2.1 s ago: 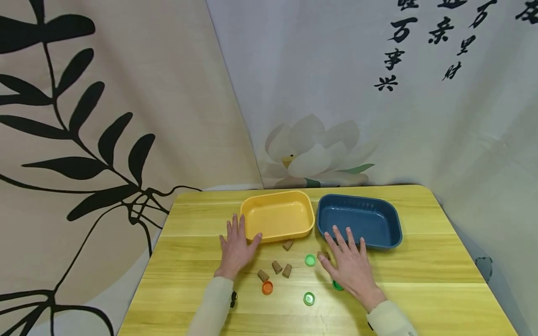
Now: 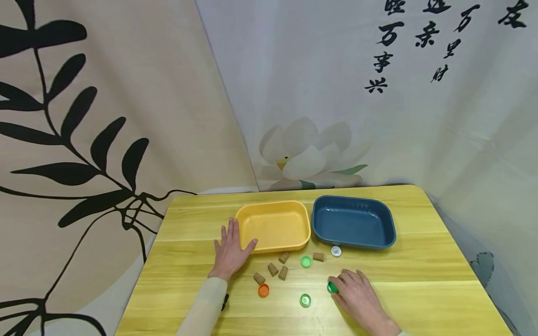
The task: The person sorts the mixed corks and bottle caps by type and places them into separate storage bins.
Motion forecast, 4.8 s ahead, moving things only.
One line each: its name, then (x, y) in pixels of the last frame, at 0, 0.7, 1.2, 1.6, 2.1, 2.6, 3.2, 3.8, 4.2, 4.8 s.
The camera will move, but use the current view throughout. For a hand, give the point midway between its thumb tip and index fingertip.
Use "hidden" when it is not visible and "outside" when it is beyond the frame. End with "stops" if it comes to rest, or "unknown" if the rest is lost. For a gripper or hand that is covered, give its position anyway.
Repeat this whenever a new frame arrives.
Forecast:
dark green bottle cap: (333, 287) (304, 252) (290, 230) (287, 227) (288, 236) stops
lime green bottle cap: (305, 301) (305, 301) (305, 301) (305, 301) (305, 301) (305, 301) (305, 301) (304, 303) (306, 303) (309, 269)
right hand: (326, 288) (298, 252) (283, 231) (281, 227) (287, 235) (292, 272) (296, 299) (298, 305) (300, 303) (303, 270)

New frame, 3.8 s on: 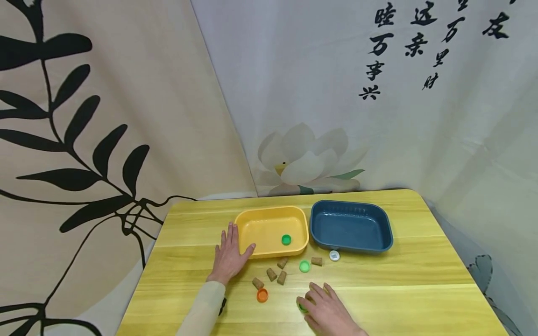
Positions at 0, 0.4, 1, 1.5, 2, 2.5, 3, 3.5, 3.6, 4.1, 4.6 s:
lime green bottle cap: (303, 307) (304, 307) (307, 272) (298, 244) (293, 229) (295, 234) (299, 239) stops
right hand: (296, 309) (299, 308) (301, 273) (292, 245) (286, 230) (286, 229) (294, 248) (295, 254) stops

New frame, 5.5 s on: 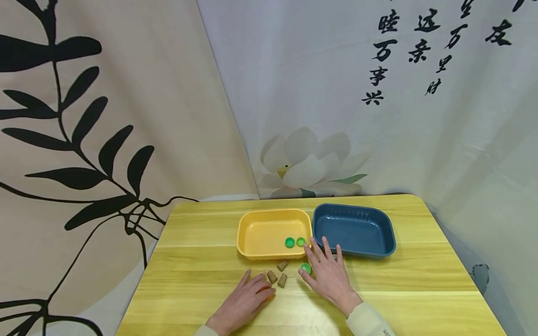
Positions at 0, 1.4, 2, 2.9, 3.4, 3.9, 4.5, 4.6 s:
left hand: (267, 296) (269, 232) (267, 231) (245, 238) (245, 238) unknown
right hand: (296, 257) (297, 258) (297, 258) (298, 258) (299, 275) (295, 277) (296, 280) (299, 281)

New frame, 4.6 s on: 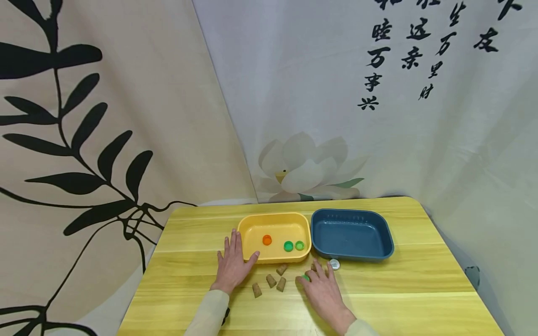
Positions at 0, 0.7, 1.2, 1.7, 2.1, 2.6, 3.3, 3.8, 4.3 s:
pale green bottle cap: (305, 277) (304, 281) (300, 275) (294, 263) (281, 255) (276, 249) stops
right hand: (298, 283) (298, 283) (295, 274) (288, 263) (276, 255) (269, 248) (274, 244) (308, 244) (355, 238)

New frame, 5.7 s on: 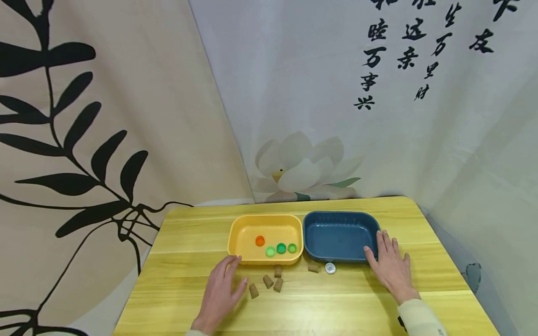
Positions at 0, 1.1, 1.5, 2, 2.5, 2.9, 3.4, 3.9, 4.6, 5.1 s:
brown cork: (254, 291) (255, 292) (255, 293) (260, 292) (293, 274) (321, 258) (331, 245) (327, 243) stops
left hand: (239, 268) (256, 292) (254, 293) (259, 292) (292, 274) (320, 257) (329, 244) (326, 241) (318, 244) (315, 260)

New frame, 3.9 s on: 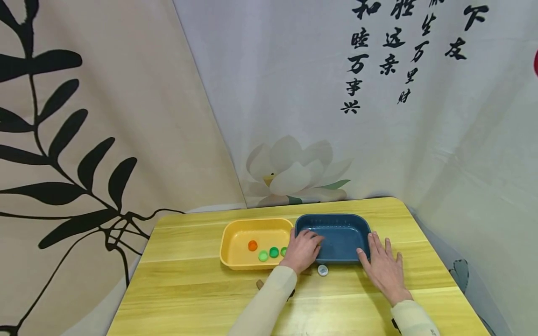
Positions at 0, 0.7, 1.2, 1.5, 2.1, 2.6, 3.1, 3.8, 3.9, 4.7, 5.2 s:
brown cork: (260, 284) (260, 284) (260, 284) (260, 284) hidden hidden hidden (262, 290) (262, 290) (266, 291) (280, 278)
left hand: (317, 242) (310, 246) (307, 261) (300, 271) (284, 285) (275, 291) (265, 288) (260, 291) (259, 292) (263, 292) (279, 278)

